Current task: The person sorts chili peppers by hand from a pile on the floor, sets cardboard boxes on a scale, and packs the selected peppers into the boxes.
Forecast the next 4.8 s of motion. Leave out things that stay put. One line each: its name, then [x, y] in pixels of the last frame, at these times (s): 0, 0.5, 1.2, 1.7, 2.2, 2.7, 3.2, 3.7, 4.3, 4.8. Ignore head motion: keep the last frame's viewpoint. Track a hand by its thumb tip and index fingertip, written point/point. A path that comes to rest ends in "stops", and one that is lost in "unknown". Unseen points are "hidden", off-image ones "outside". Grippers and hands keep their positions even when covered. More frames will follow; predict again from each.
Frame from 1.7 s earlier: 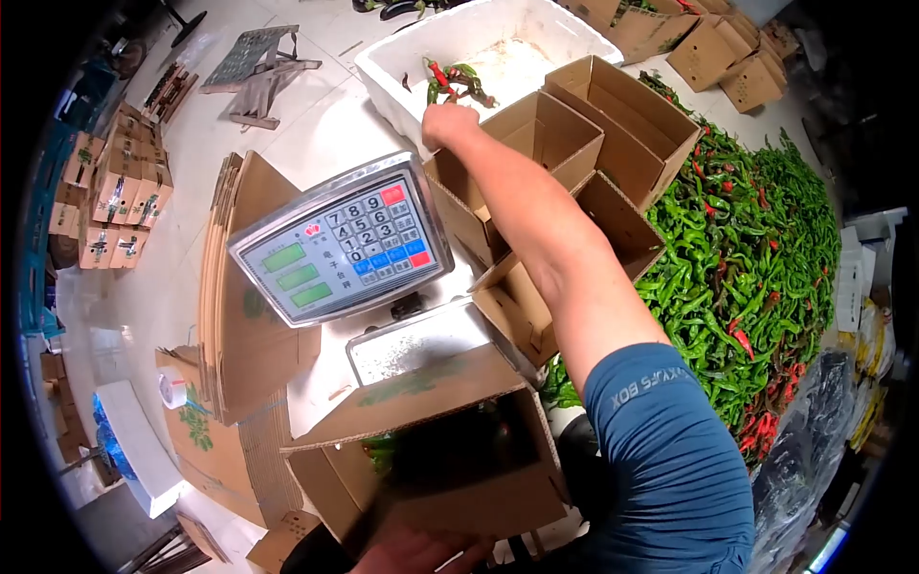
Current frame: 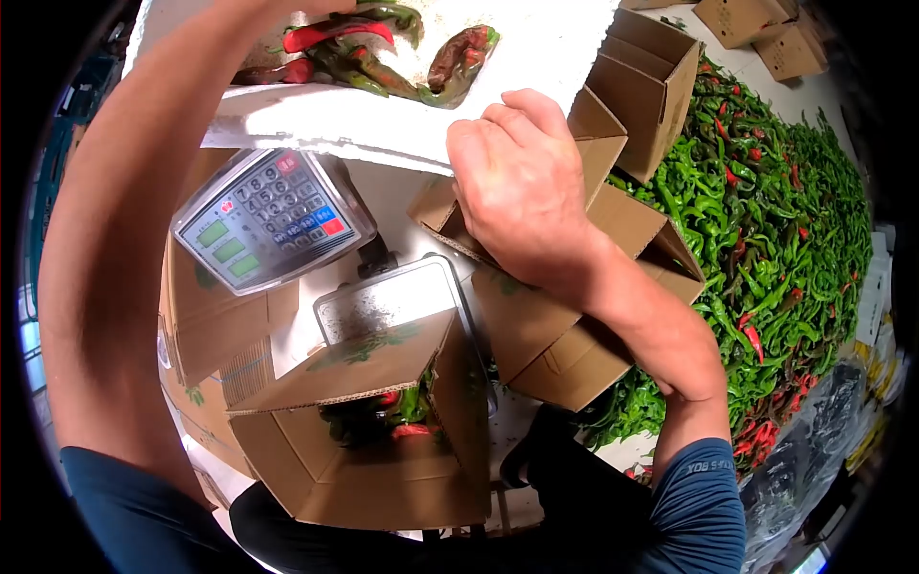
white foam box: hidden [389, 22] [419, 4] [499, 157] stops
small green chili pepper: hidden outside [251, 385] [633, 400] hidden hidden hidden hidden hidden hidden
small pepper scrap: hidden hidden hidden hidden hidden hidden [694, 298] [698, 328] [645, 498] hidden

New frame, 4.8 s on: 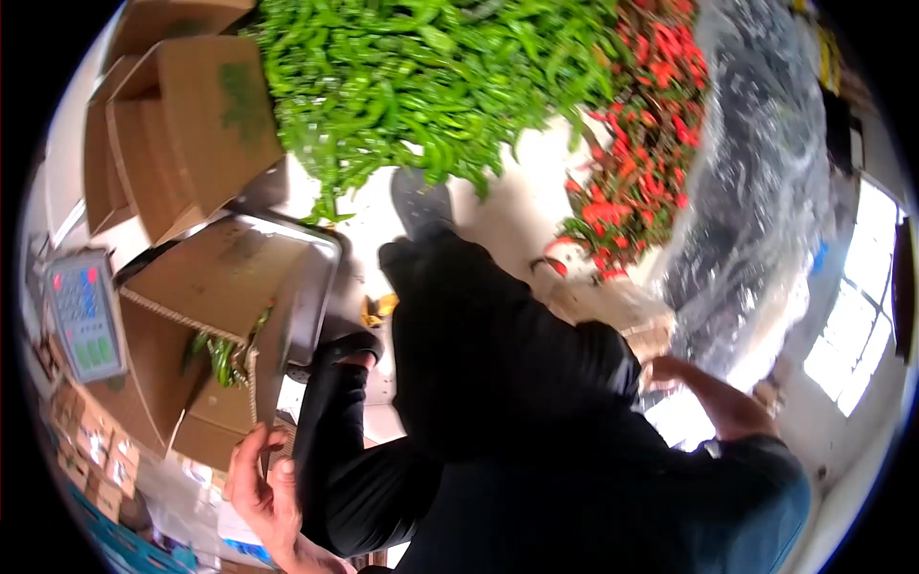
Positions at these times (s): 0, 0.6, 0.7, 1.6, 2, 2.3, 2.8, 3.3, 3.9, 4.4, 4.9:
left hand: [285, 458]/[261, 427] [242, 464]/[220, 433] [237, 459]/[216, 427] [235, 443]/[221, 415] [222, 438]/[211, 413] [213, 431]/[206, 406] [217, 442]/[209, 415] [277, 474]/[248, 440] [305, 459]/[272, 430] [241, 432]/[227, 403] [236, 419]/[228, 394]
right hand: [649, 374]/[646, 372] [300, 59]/[297, 60] [291, 60]/[294, 59] [263, 2]/[269, 3] [260, 6]/[266, 3] [262, 13]/[269, 10] outside [647, 327]/[649, 330] [583, 232]/[590, 237] [492, 5]/outside outside

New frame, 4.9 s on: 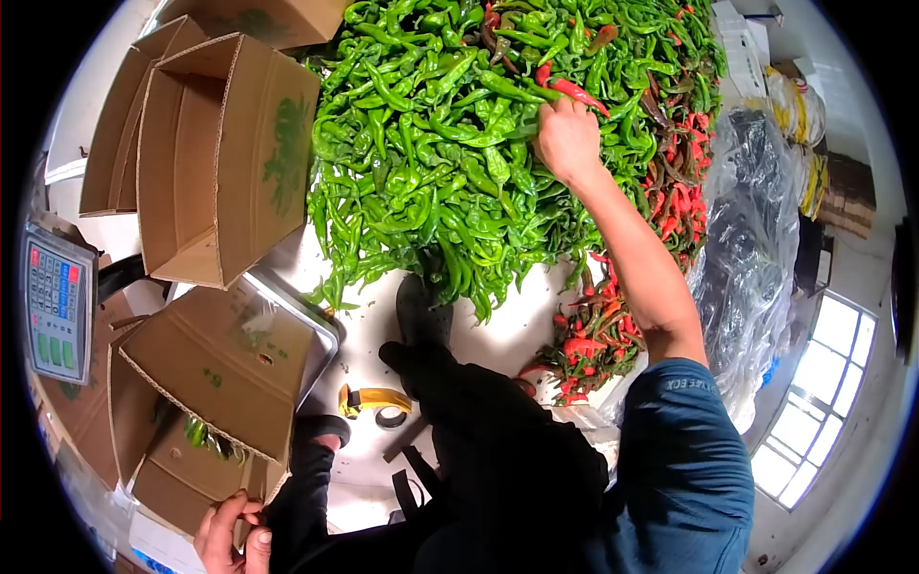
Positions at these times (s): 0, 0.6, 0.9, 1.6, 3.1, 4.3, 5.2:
bunch of red and dark green peppers: [573, 95] [562, 143] [577, 139] [560, 111] [565, 126] [169, 422] hidden
bunch of reddish-brown and green peppers: hidden hidden hidden hidden hidden [495, 31] [574, 70]
left hand: [261, 529]/[245, 498] [256, 524]/[242, 494] [258, 526]/[244, 495] [261, 519]/[248, 489] [269, 535]/[244, 506] [275, 551]/[253, 513] [270, 543]/[253, 506]
right hand: [548, 125]/[551, 119] [567, 180]/[567, 162] [631, 130]/[618, 134] [574, 110]/[588, 97] [581, 102]/[554, 92] [497, 56]/[543, 59] [573, 89]/[575, 62]

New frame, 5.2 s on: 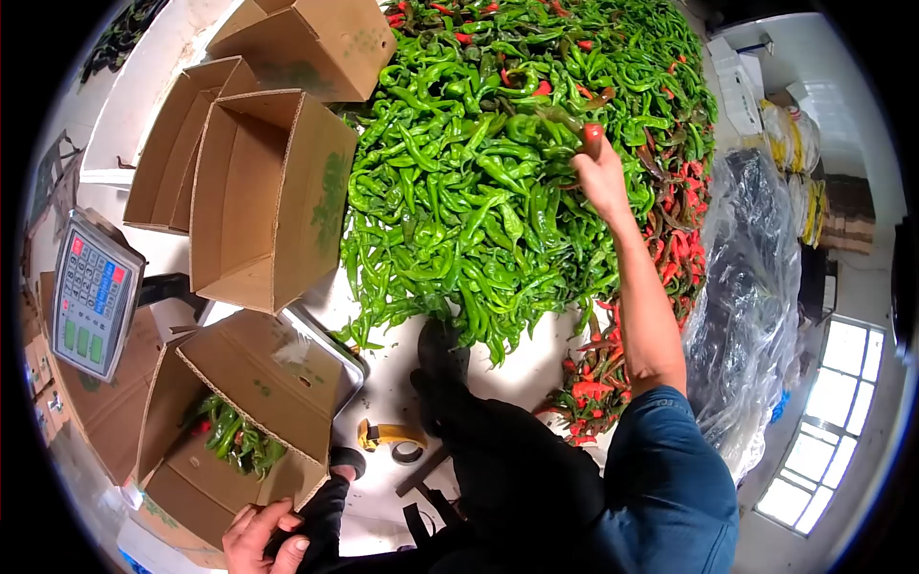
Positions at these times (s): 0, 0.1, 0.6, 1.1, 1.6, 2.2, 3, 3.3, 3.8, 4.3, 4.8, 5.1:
bunch of reddish-brown and green peppers: [577, 136] [588, 140] [608, 88] [591, 122] [118, 516] hidden hidden hidden hidden hidden hidden hidden
small pepper scrap: hidden hidden hidden hidden hidden hidden [651, 183] [627, 453] hidden hidden hidden hidden
handful of red, brown and green peppers: hidden hidden hidden hidden hidden hidden hidden hidden hidden [533, 96] [567, 132] [605, 130]
left hand: [300, 537]/[287, 504] [303, 539]/[288, 506] [301, 525]/[287, 495] [298, 523]/[284, 492] [330, 531]/[312, 496] [316, 533]/[304, 502] [305, 511]/[295, 483] [312, 521]/[296, 492] [309, 522]/[297, 494] [291, 497]/[279, 471] [283, 505]/[273, 479] [288, 507]/[278, 480]
right hand: [576, 154]/[578, 129] [590, 142]/[582, 154] [611, 102]/[617, 85] [610, 137]/[609, 120] [192, 510]/[165, 490] [554, 61]/[549, 50] [654, 182]/[644, 174] [629, 458]/[623, 456] [619, 347]/[621, 355] [544, 94]/[542, 88] [584, 145]/[578, 129] [613, 113]/[608, 125]

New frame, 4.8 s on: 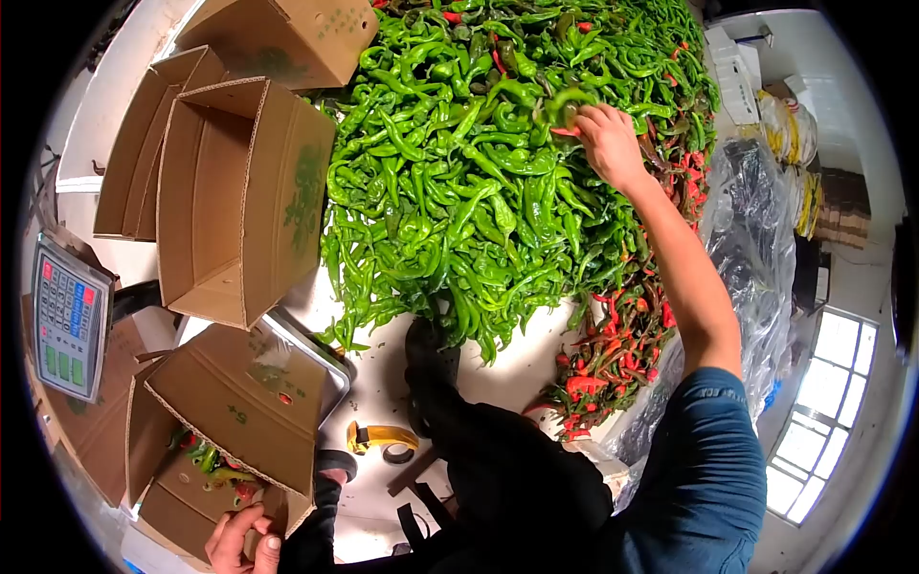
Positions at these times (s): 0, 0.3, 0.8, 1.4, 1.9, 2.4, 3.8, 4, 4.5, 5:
handful of red, brown and green peppers: [566, 118] [608, 117] [519, 64] [519, 66] [588, 64] [509, 45] [543, 85] [529, 103] [597, 110] [491, 130]
left hand: [273, 535]/[259, 508] [277, 538]/[264, 509] [284, 520]/[271, 492] [270, 530]/[259, 504] [269, 539]/[256, 512] [272, 516]/[262, 490] [275, 527]/[265, 498] [279, 531]/[266, 502] [282, 540]/[268, 511] [292, 548]/[270, 521]
right hand: [584, 133]/[578, 115] [617, 100]/[611, 112] [538, 77]/[541, 71] [543, 70]/[544, 68] [591, 84]/[588, 75] [503, 64]/[515, 67] [549, 99]/[548, 103] [543, 135]/[540, 126] [598, 112]/[578, 97] [488, 172]/[454, 108]

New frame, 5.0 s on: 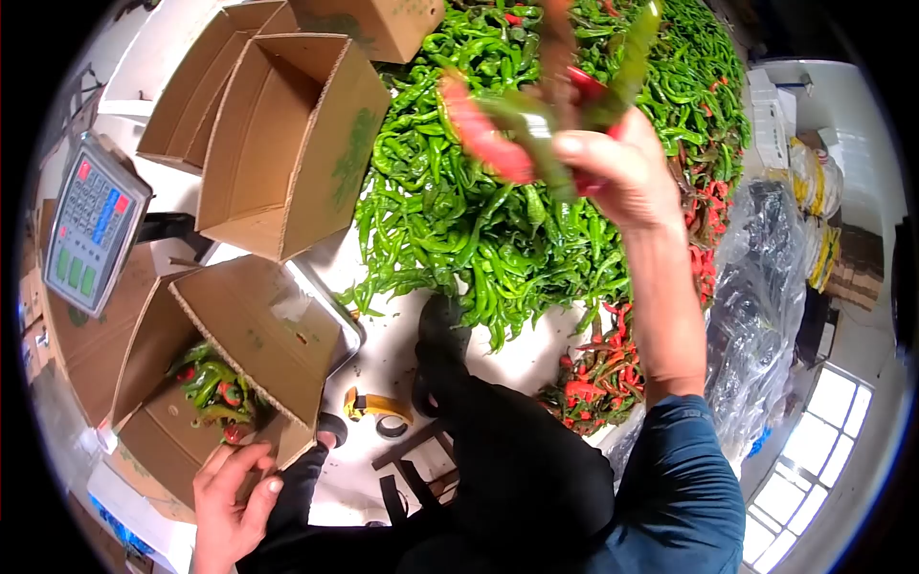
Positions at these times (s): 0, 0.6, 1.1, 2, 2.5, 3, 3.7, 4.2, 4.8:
handful of red, brown and green peppers: [549, 115] [227, 397] [227, 397] [227, 397] hidden hidden hidden hidden hidden
red-tipped and dark green peppers: hidden hidden [530, 62] [568, 76] [164, 397] hidden hidden hidden hidden
pair of olive-green peppers: hidden hidden hidden hidden hidden hidden [596, 135] [559, 101] [213, 385]
left hand: [279, 485]/[262, 454] [291, 509]/[274, 458] [275, 474]/[265, 435] [273, 470]/[266, 437] [291, 476]/[278, 438] [281, 478]/[269, 440] [274, 479]/[263, 442] [285, 482]/[271, 443] [285, 499]/[270, 454]
right hand: [551, 138]/[523, 90] [280, 367]/[258, 343] [532, 91]/[532, 85] [607, 72]/[595, 69] [220, 404]/[224, 394] [586, 133]/[585, 128] [611, 140]/[622, 135] [597, 108]/[580, 105] [322, 220]/[325, 201]

